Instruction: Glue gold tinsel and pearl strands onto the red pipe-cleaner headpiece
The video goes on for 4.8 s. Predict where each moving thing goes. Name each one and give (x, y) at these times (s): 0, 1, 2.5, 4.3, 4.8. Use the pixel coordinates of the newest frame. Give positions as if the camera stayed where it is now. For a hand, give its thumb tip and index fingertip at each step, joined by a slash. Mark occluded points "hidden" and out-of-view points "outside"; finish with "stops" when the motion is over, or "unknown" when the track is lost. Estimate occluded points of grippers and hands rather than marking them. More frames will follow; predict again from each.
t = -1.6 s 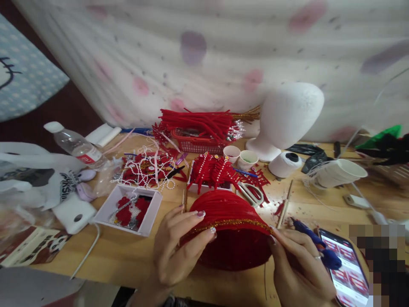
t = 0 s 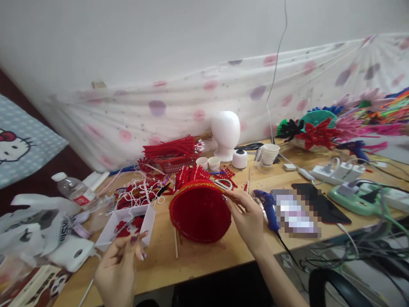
red pipe-cleaner headpiece: (201, 211) (199, 204) (208, 202) (211, 193) (207, 193)
gold tinsel stem: (217, 187) (214, 188) (220, 170) (218, 172) (215, 175)
left hand: (137, 233)/(133, 246) (156, 211)/(153, 210) (158, 192)/(165, 202) unknown
right hand: (226, 198)/(222, 192) (221, 199)/(221, 192) (230, 200)/(238, 189) (242, 201)/(241, 206) (224, 199)/(227, 182)

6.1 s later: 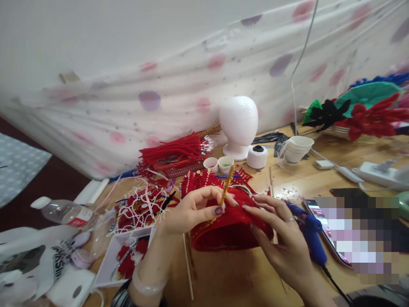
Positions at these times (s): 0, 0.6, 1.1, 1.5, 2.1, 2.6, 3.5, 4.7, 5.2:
red pipe-cleaner headpiece: (231, 222) (242, 225) (240, 226) (244, 230) (248, 232) (250, 233) (253, 236) (262, 239) (264, 237)
gold tinsel stem: (222, 201) (217, 209) (223, 202) (231, 205) (229, 203) (229, 202) (222, 203) (218, 200) (216, 199)
blue hot glue gun: (310, 230) (308, 222) (342, 246) (297, 217) (303, 219) (301, 214) (295, 218) (335, 216) (364, 213)
left hand: (228, 208)/(230, 208) (220, 214)/(218, 211) (227, 208)/(224, 206) (237, 213)/(235, 210) (239, 211)/(235, 212) (237, 206)/(232, 208) (229, 205)/(222, 207) (223, 205)/(218, 204) (220, 202)/(215, 203)
right hand: (257, 224)/(247, 211) (299, 221)/(300, 223) (339, 275)/(330, 267) (281, 236)/(285, 230) (282, 242)/(295, 235) (279, 230)/(287, 228) (277, 238)/(288, 234) (310, 232)/(295, 221) (335, 228)/(327, 228)

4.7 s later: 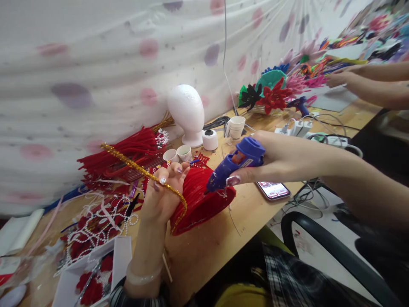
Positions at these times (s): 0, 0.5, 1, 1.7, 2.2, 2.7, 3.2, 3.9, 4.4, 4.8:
red pipe-cleaner headpiece: (199, 200) (202, 198) (204, 198) (203, 198) (200, 196) (192, 204) (188, 203) (194, 199) (197, 198) (194, 205)
gold tinsel stem: (158, 181) (156, 180) (157, 181) (159, 178) (180, 177) (188, 187) (201, 189) (207, 188) (211, 197) (214, 216)
blue hot glue gun: (236, 163) (250, 157) (251, 159) (245, 169) (246, 173) stops
left hand: (160, 183)/(162, 185) (157, 182)/(159, 185) (156, 181)/(157, 183) (159, 177)/(163, 181) (183, 178)/(181, 177) (191, 183)/(189, 177) (192, 182)/(190, 175) (190, 177)/(189, 176) (191, 184)/(192, 184) (193, 206)/(195, 194)
right hand: (224, 180)/(222, 177) (240, 172)/(243, 175) (243, 172)/(246, 172) (238, 170)/(235, 171) (220, 160)/(220, 156) (184, 156)/(200, 173) (207, 163)/(213, 177) (219, 166)/(219, 179) (222, 173)/(221, 184) (224, 190)/(222, 200)

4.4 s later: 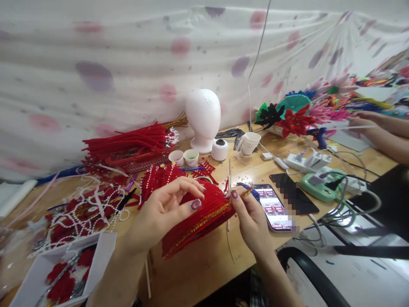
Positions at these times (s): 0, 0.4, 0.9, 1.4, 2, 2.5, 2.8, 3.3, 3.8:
red pipe-cleaner headpiece: (201, 216) (196, 223) (188, 220) (188, 210) (183, 219) (188, 210) (185, 205) (183, 201) (182, 202)
gold tinsel stem: (214, 215) (216, 240) (213, 234) (199, 196) (193, 198) (201, 197) (201, 204) (199, 208) (198, 202)
left hand: (200, 200)/(201, 200) (196, 225)/(200, 211) (177, 236)/(178, 208) (155, 246)/(139, 223) (171, 276)/(179, 275) (211, 232)/(212, 222) (217, 207)/(218, 210) (207, 210)/(220, 231) (189, 219)/(196, 212)
right hand: (232, 192)/(227, 203) (231, 213)/(228, 224) (231, 209)/(226, 215) (216, 192)/(217, 196) (206, 195)/(208, 197) (217, 193)/(216, 196) (219, 198)/(216, 203) (216, 201)/(212, 204) (216, 198)/(212, 202)

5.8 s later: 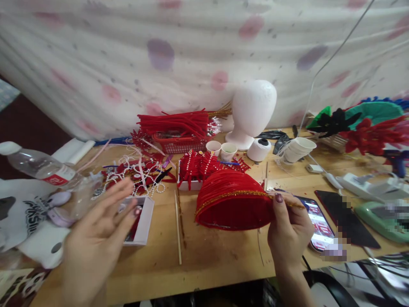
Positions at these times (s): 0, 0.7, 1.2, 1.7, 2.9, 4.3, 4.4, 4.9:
red pipe-cleaner headpiece: (233, 200) (236, 200) (233, 201) (238, 199) (224, 215) (215, 224) (216, 223) (231, 226)
gold tinsel stem: (251, 194) (253, 193) (248, 195) (253, 196) (256, 232) (219, 216) (221, 216) (236, 226)
blue hot glue gun: (295, 206) (295, 206) (295, 206) (295, 206) (295, 206) (295, 206) (295, 206) (303, 206)
right hand: (275, 196)/(269, 199) (275, 196)/(269, 198) (271, 195)/(264, 197) (272, 197)/(268, 200) (282, 219)/(273, 220) (317, 219)/(326, 226) (331, 222)/(342, 229) (293, 208)/(292, 210)

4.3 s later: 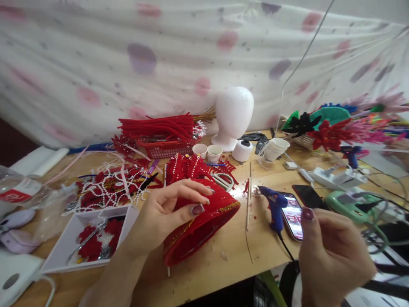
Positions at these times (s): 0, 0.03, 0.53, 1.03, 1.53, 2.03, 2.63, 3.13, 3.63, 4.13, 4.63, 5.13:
red pipe-cleaner headpiece: (199, 223) (200, 223) (214, 223) (232, 232) (237, 235) (238, 236) (242, 231) (241, 228) (239, 228) (235, 227) (228, 226) (225, 228)
gold tinsel stem: (203, 215) (205, 214) (219, 222) (235, 233) (241, 236) (243, 236) (242, 232) (239, 227) (237, 226) (233, 221) (228, 219) (223, 218)
blue hot glue gun: (275, 205) (275, 205) (284, 200) (331, 242) (318, 250) (322, 247) (331, 237) (331, 237) (327, 234) (327, 237) (326, 240) (317, 236)
left hand: (206, 206)/(206, 205) (205, 205)/(205, 205) (226, 212)/(225, 212) (238, 220)/(245, 221) (241, 224)/(248, 222) (243, 224)/(249, 222) (237, 217)/(246, 215) (236, 213)/(237, 211) (235, 211)/(234, 209) (233, 206)/(236, 204) (236, 209)/(242, 206) (233, 207)/(239, 206)
right hand: (293, 209)/(300, 215) (304, 210)/(314, 216) (274, 202)/(274, 204) (317, 232)/(304, 223) (284, 258)/(283, 252) (287, 248)/(289, 249) (301, 244)/(296, 241) (299, 245)/(300, 244) (296, 241)/(291, 233) (295, 241)/(309, 247) (293, 243)/(303, 248) (283, 242)/(292, 242)

